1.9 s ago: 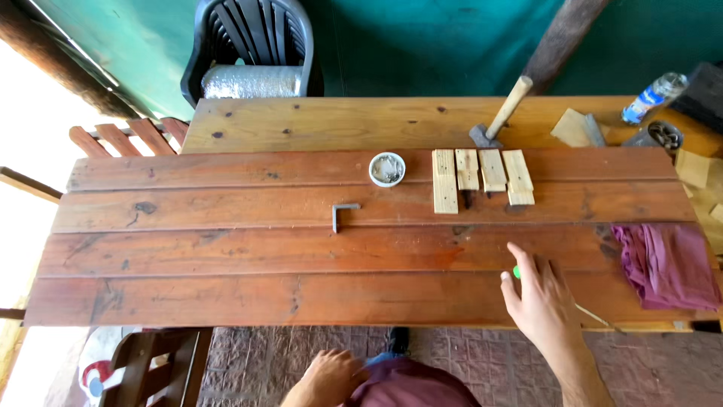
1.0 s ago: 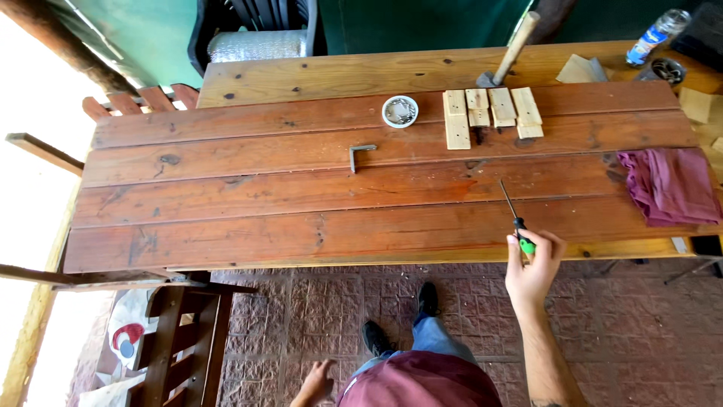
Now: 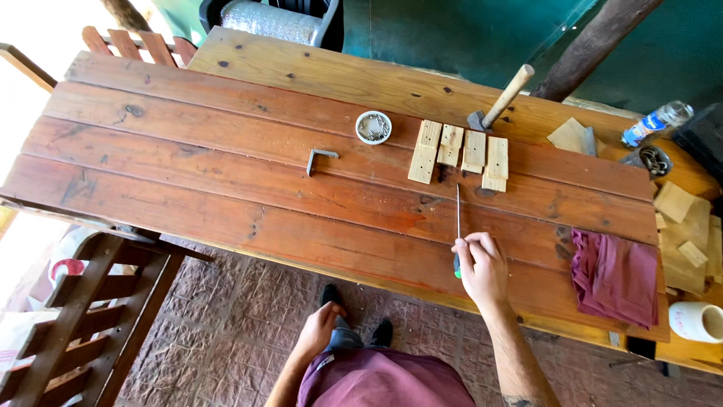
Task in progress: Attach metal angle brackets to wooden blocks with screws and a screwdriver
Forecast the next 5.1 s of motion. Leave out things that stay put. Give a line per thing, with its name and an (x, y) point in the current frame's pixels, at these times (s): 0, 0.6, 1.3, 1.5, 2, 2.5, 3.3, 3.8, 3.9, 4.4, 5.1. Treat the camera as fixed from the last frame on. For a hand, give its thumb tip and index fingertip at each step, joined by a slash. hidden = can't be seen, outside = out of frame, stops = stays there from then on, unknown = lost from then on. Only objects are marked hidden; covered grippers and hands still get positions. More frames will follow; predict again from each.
screwdriver with black and green handle: (459, 232) (437, 195) stops
metal angle bracket: (315, 154) (315, 154) (320, 152) (333, 184) (346, 198) (346, 199) (346, 199) (343, 191) (343, 190) (342, 185) (349, 190)
short wooden block: (429, 135) (429, 135) (429, 135) (429, 135) (429, 135) (429, 135) (362, 76) (338, 78) (332, 70) (318, 113) (321, 108)
long wooden block: (424, 158) (424, 158) (424, 158) (424, 158) (424, 158) (424, 158) (370, 102) (361, 103) (361, 108) (340, 118) (340, 118)
left hand: (335, 308)/(342, 319) (311, 162)/(320, 156) (312, 140)/(313, 137) (332, 168)/(332, 163) (338, 180)/(335, 177) (338, 180)/(332, 180) (338, 181)/(334, 179) (333, 177)/(329, 173) (332, 177)/(330, 173) (338, 175)/(332, 174) (344, 181)/(343, 176)
right hand: (457, 242)/(457, 244) (358, 218)/(349, 222) (353, 203)/(342, 212) (358, 188)/(354, 195) (447, 153)/(449, 150) (475, 150)/(483, 147) (407, 192)/(415, 184) (399, 189)/(403, 179) (390, 183)/(394, 174) (350, 208)/(357, 199) (357, 210)/(351, 208)

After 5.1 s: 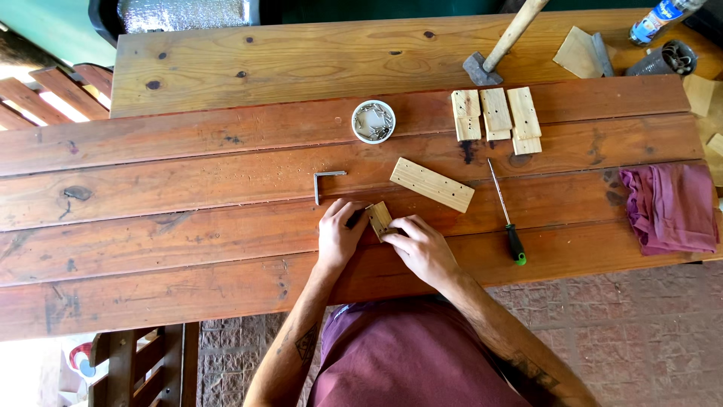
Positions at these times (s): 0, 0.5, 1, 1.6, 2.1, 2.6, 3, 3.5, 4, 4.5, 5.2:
screwdriver with black and green handle: (507, 217) (507, 217) (507, 217) (507, 217) (507, 217) (507, 217) (507, 217) (507, 217) (507, 217) (507, 217) (480, 188)
left hand: (369, 211)/(367, 206) (369, 207)/(368, 201) (373, 222)/(370, 205) stops
right hand: (395, 240)/(388, 241) (388, 237)/(384, 237) (387, 237)/(384, 235) (396, 189)/(396, 188) (362, 127)/(363, 124) (367, 133)/(373, 134) (381, 214)/(380, 216) (373, 213)/(374, 210) (375, 214)/(376, 211) (488, 206)/(502, 195) (481, 186)/(507, 155)

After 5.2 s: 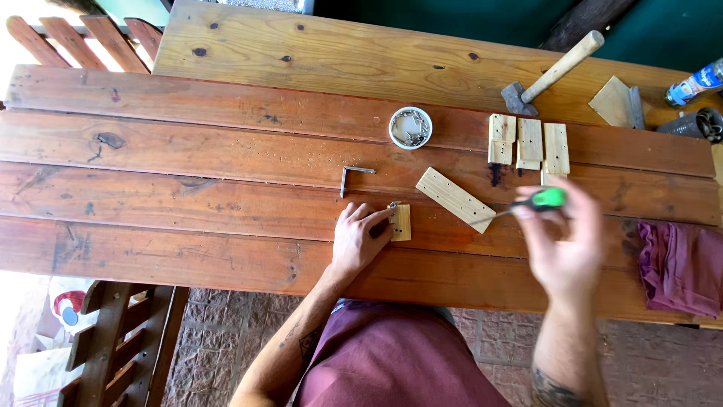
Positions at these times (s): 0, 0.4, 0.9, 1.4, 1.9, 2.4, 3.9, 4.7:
screwdriver with black and green handle: (522, 206) (422, 207) (417, 211) (392, 220) (399, 215) (401, 204) (406, 202) (394, 211)
right hand: (521, 205)/(555, 179) (430, 214)/(437, 179) (423, 217)/(430, 182) (403, 224)/(379, 204) (400, 225)/(398, 215) (398, 214)/(405, 203) (403, 211)/(405, 198) (389, 226)/(387, 219)

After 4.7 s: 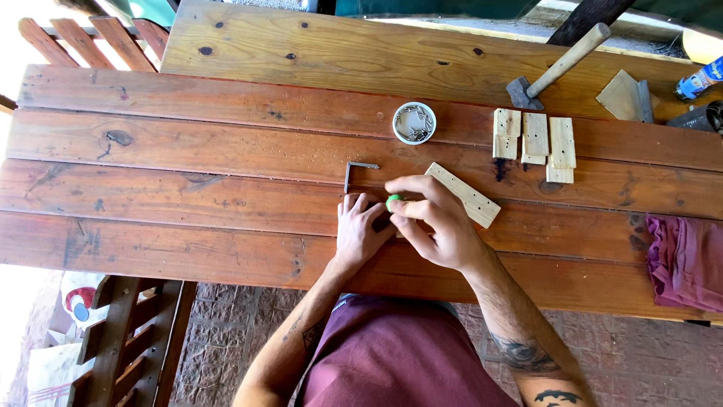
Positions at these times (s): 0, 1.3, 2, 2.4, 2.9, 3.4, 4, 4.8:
screwdriver with black and green handle: (394, 203) (475, 163) (462, 176) (459, 186) stops
metal angle bracket: hidden (399, 206) (398, 204) (400, 200) (402, 185) (400, 185) stops
short wooden block: hidden (407, 218) (408, 217) (407, 210) (407, 197) stops
left hand: (393, 226)/(387, 212) (396, 224)/(395, 208) (397, 218)/(397, 206) (398, 212)/(401, 200) (396, 197)/(399, 182) (392, 200)/(396, 185) (396, 206)/(397, 196) (395, 208)/(396, 197)
right hand: (390, 220)/(388, 213) (467, 193)/(473, 170) (457, 231)/(465, 221) (411, 233)/(410, 221) (406, 217)/(410, 204) (408, 217)/(407, 210) (426, 160)/(424, 161) (413, 135)/(414, 135)

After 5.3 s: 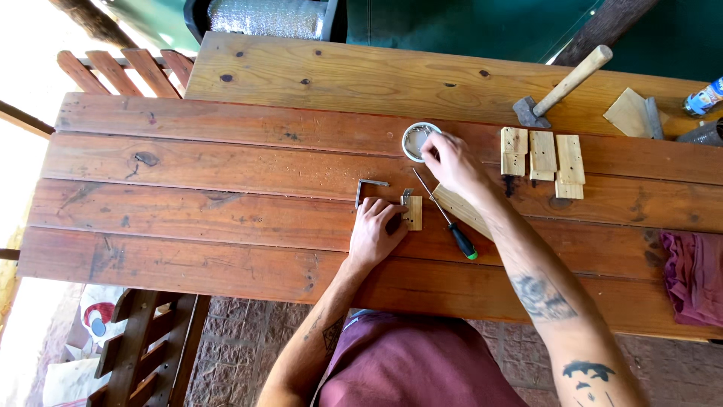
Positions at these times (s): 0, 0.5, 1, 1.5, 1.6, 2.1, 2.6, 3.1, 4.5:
screwdriver with black and green handle: (445, 217) (445, 217) (445, 217) (460, 207) (459, 208) hidden hidden hidden (429, 138)
right hand: (426, 151)/(429, 150) (416, 218)/(410, 216) (414, 219)/(412, 218) (454, 241)/(456, 218) (462, 248)/(461, 218) (474, 210)/(483, 175) (445, 210)/(446, 182) (446, 214)/(441, 187) (426, 214)/(417, 202)

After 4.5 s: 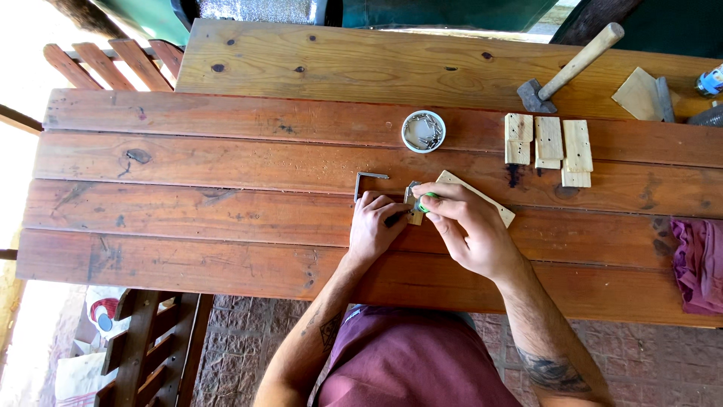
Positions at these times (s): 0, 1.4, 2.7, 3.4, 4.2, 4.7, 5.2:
screwdriver with black and green handle: (425, 205) (426, 208) (429, 208) (422, 213) (493, 211) (529, 252) (560, 262)
left hand: (409, 217)/(409, 208) (413, 223)/(408, 207) (413, 223)/(409, 207) (414, 222)/(409, 207) (412, 227)/(407, 214) (404, 220)/(406, 198) (404, 221)/(402, 193)
right hand: (428, 212)/(418, 199) (428, 214)/(422, 205) (425, 217)/(431, 205) (421, 224)/(419, 211) (515, 222)/(537, 214) (547, 274)/(554, 258) (486, 223)/(491, 211)

